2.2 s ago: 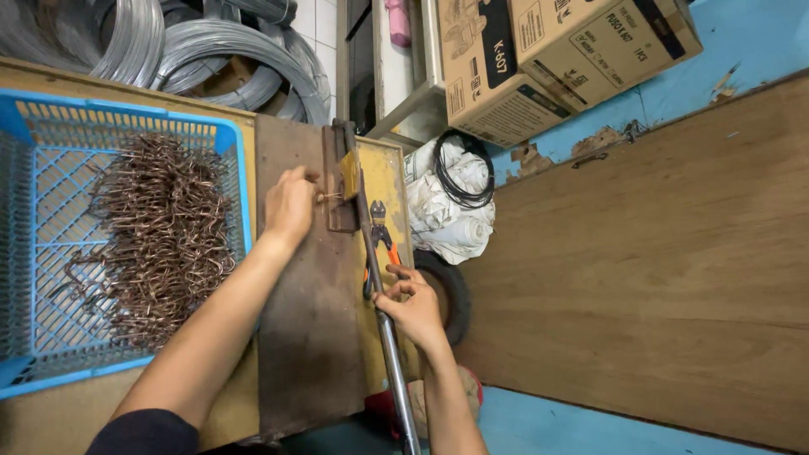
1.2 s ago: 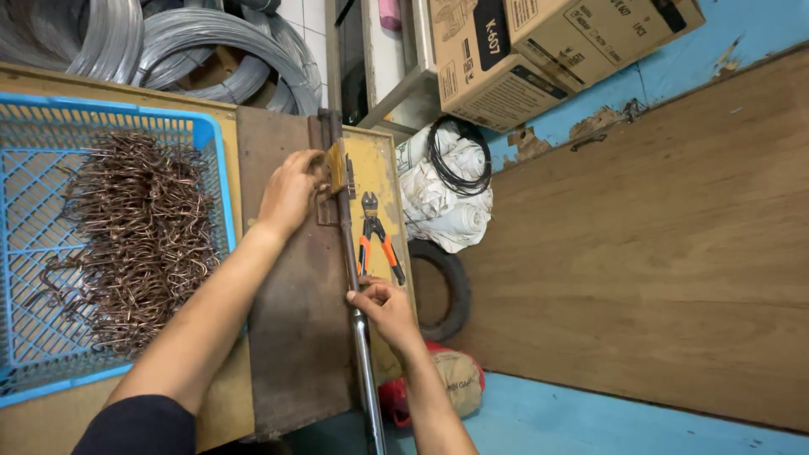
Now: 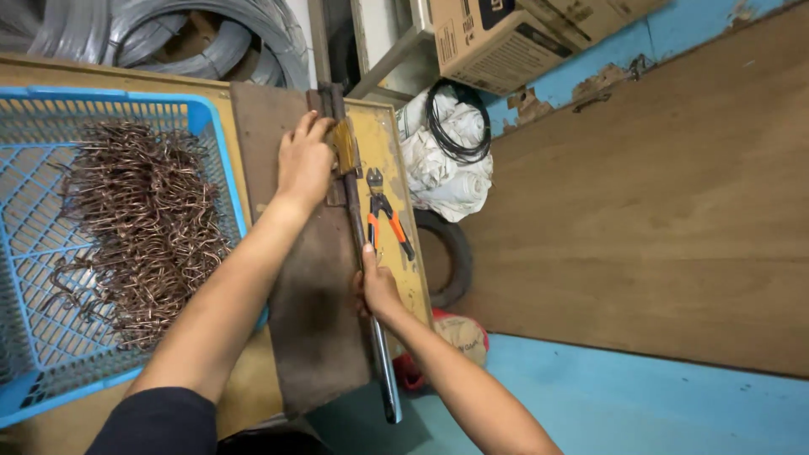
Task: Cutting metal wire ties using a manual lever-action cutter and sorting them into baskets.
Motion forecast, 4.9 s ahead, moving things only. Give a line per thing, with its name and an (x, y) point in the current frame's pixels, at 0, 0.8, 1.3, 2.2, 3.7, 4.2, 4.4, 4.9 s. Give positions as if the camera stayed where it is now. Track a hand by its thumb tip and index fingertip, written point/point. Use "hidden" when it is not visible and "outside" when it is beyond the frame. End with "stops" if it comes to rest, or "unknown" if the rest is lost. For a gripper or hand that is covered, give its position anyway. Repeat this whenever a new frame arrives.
long steel cutter lever: (363, 259) (359, 251) (363, 255) (390, 254) (365, 260) stops
copper-coloured wire tie: (338, 169) (332, 164) (336, 171) (338, 180) (228, 314) hidden hidden hidden
left hand: (336, 167)/(334, 151) (336, 158)/(330, 153) (336, 164)/(328, 154) (333, 183)/(332, 176) (229, 326)/(222, 319) (208, 329)/(201, 320) (155, 367)/(157, 357) outside
right hand: (363, 245)/(351, 291) (356, 247)/(347, 289) (364, 249)/(355, 289) (380, 255)/(394, 256) (234, 309)/(227, 300) (224, 314)/(241, 304) (172, 314)/(195, 300) outside

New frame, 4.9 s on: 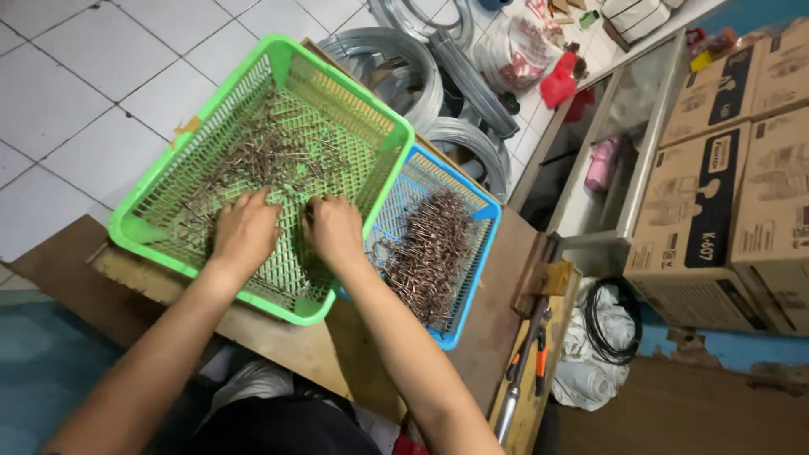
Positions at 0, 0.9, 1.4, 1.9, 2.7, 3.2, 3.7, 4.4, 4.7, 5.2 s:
long steel cutter lever: (522, 364) (522, 364) (522, 364) (521, 372) (551, 382) (534, 375) (530, 374) (526, 369) stops
copper-coloured wire tie: hidden (365, 222) (485, 288) (529, 299) (520, 285) (532, 290) (541, 295) stops
left hand: (278, 232)/(278, 214) (350, 221)/(358, 214) (480, 289)/(485, 288) (525, 296)/(527, 292) (513, 282)/(513, 280) (530, 291)/(533, 282) (541, 294)/(543, 292) (542, 293)/(545, 293) (549, 293)/(550, 287) (553, 290)/(549, 287)
right hand: (303, 219)/(312, 212) (379, 216)/(375, 219) (492, 290)/(486, 296) (521, 389)/(525, 397) (552, 382)/(557, 393) (533, 382)/(536, 393) (559, 358)/(511, 357) (543, 356)/(506, 383) (543, 353)/(505, 380) (541, 350)/(514, 370)

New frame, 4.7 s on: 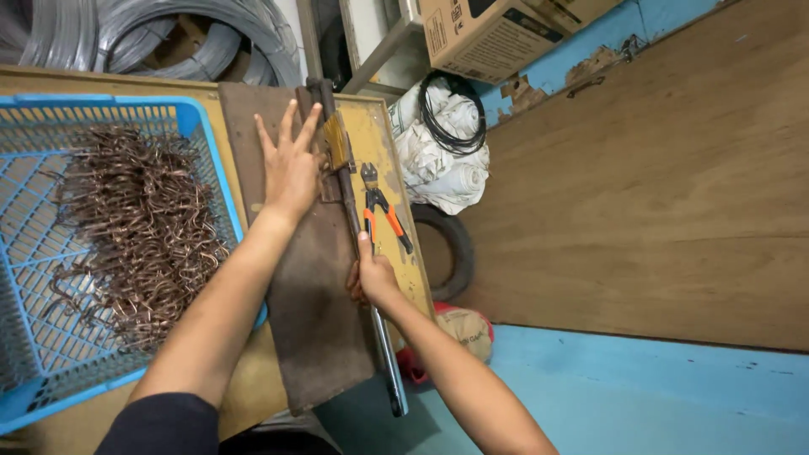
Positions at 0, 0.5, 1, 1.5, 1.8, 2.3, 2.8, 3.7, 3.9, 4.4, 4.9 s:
long steel cutter lever: (362, 253) (359, 250) (359, 249) (358, 250) (367, 255) (389, 224) (365, 256) (358, 249) stops
copper-coloured wire tie: (326, 166) (325, 163) (326, 168) (326, 166) (323, 168) (345, 191) (328, 232) (117, 309) hidden hidden hidden
left hand: (327, 160)/(326, 151) (328, 154)/(324, 153) (330, 159)/(319, 140) (325, 157)/(316, 143) (324, 170)/(326, 159) (336, 193)/(335, 186) (317, 236)/(313, 230) (108, 338)/(105, 330) (82, 323)/(84, 305) outside outside
right hand: (359, 231)/(344, 284) (353, 233)/(354, 262) (356, 234)/(344, 283) (346, 251)/(357, 261) (359, 252)/(371, 258) (382, 223)/(394, 225) (357, 251)/(370, 253) (121, 301)/(124, 285) (92, 295)/(101, 277) outside outside

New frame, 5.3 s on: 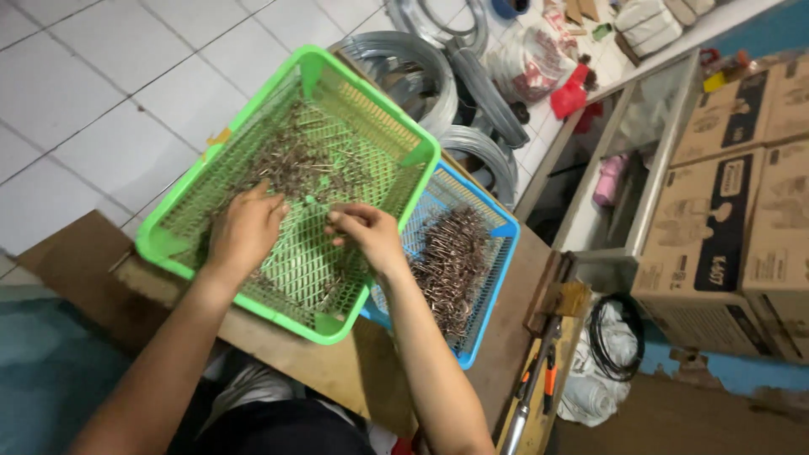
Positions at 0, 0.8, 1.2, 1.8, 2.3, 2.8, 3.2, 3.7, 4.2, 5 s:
long steel cutter lever: (531, 383) (531, 383) (528, 386) (574, 400) (571, 401) (559, 399) (544, 392) (551, 393) (544, 385) (542, 380)
copper-coloured wire tie: (329, 217) (520, 317) (540, 303) (530, 297) (534, 301) (544, 308) (566, 317) (556, 313) (566, 312) (565, 312)
left hand: (282, 208)/(282, 200) (518, 320)/(522, 318) (537, 302)/(537, 301) (525, 291)/(529, 277) (533, 294)/(529, 293) (543, 309)/(546, 297) (565, 313)/(568, 318) (556, 309)/(556, 309) stops
right hand: (328, 216)/(333, 210) (523, 321)/(516, 323) (524, 392)/(522, 398) (575, 409)/(571, 420) (571, 409)/(567, 421) (557, 407)/(554, 418) (546, 392)/(524, 388) (568, 375)/(534, 403) (556, 375)/(522, 403) (553, 377)/(517, 395)

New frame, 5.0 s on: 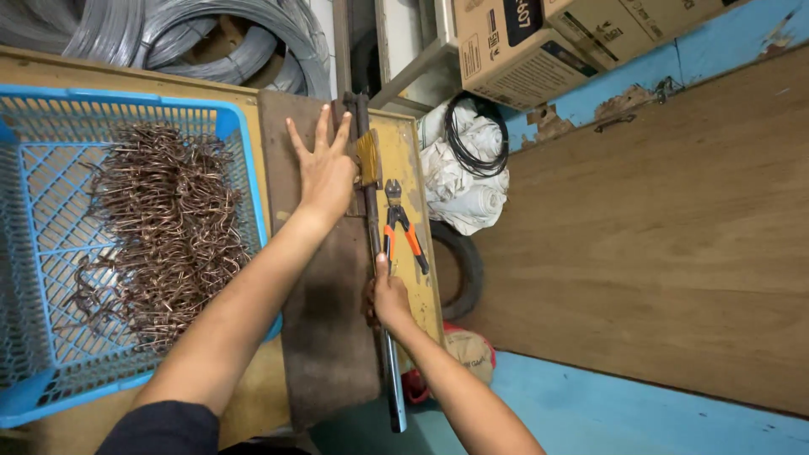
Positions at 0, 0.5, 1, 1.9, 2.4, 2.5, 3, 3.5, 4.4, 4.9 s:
long steel cutter lever: (378, 265) (376, 269) (408, 257) (377, 278) stops
copper-coloured wire tie: (358, 178) (356, 177) (346, 186) (293, 253) (232, 348) (232, 326) hidden hidden hidden hidden
left hand: (349, 178)/(353, 175) (357, 182)/(348, 168) (350, 190)/(350, 184) (286, 263)/(281, 254) (222, 359)/(218, 353) (216, 340)/(208, 332) (212, 319)/(210, 314) outside outside outside
right hand: (382, 258)/(367, 294) (369, 269)/(377, 281) (403, 260)/(410, 271) (371, 278)/(385, 280) (265, 337)/(265, 319) (246, 312)/(252, 292) (240, 284)/(250, 279) outside/(20, 312) outside outside

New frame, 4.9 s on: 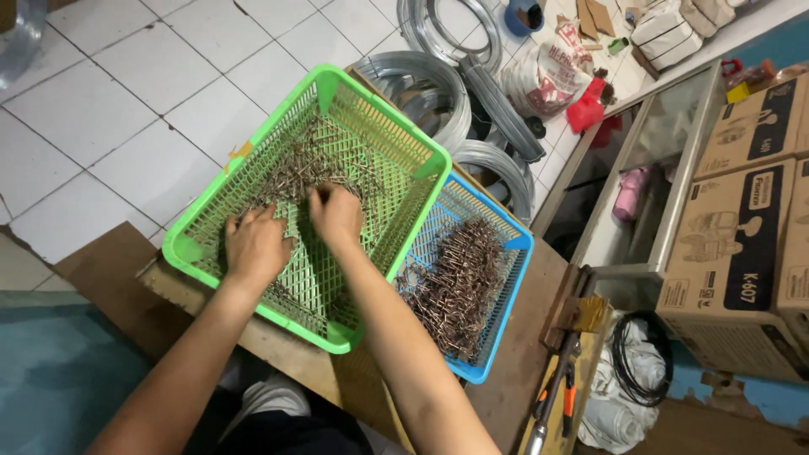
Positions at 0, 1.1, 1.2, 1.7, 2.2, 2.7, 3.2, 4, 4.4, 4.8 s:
long steel cutter lever: (549, 402) (549, 402) (549, 402) (549, 402) (549, 402) (549, 402) (549, 402) (550, 402) (582, 412) (587, 418)
copper-coloured wire tie: hidden (308, 214) (313, 212) (311, 226) (313, 211) (352, 228) (487, 284) (563, 308) (553, 310) (560, 313)
left hand: (293, 241)/(287, 228) (303, 200)/(304, 197) (304, 210)/(309, 205) (304, 213)/(299, 203) (302, 207)/(297, 200) (355, 221)/(352, 212) (482, 286)/(489, 285) (550, 305)/(554, 303) (540, 302)/(543, 301) (552, 310)/(553, 306)
right hand: (310, 194)/(314, 196) (308, 242)/(301, 243) (317, 235)/(308, 236) (309, 241)/(310, 231) (358, 210)/(336, 214) (345, 236)/(350, 225) (492, 282)/(490, 279) (545, 414)/(545, 420) (579, 423)/(579, 433) (586, 424)/(586, 435)

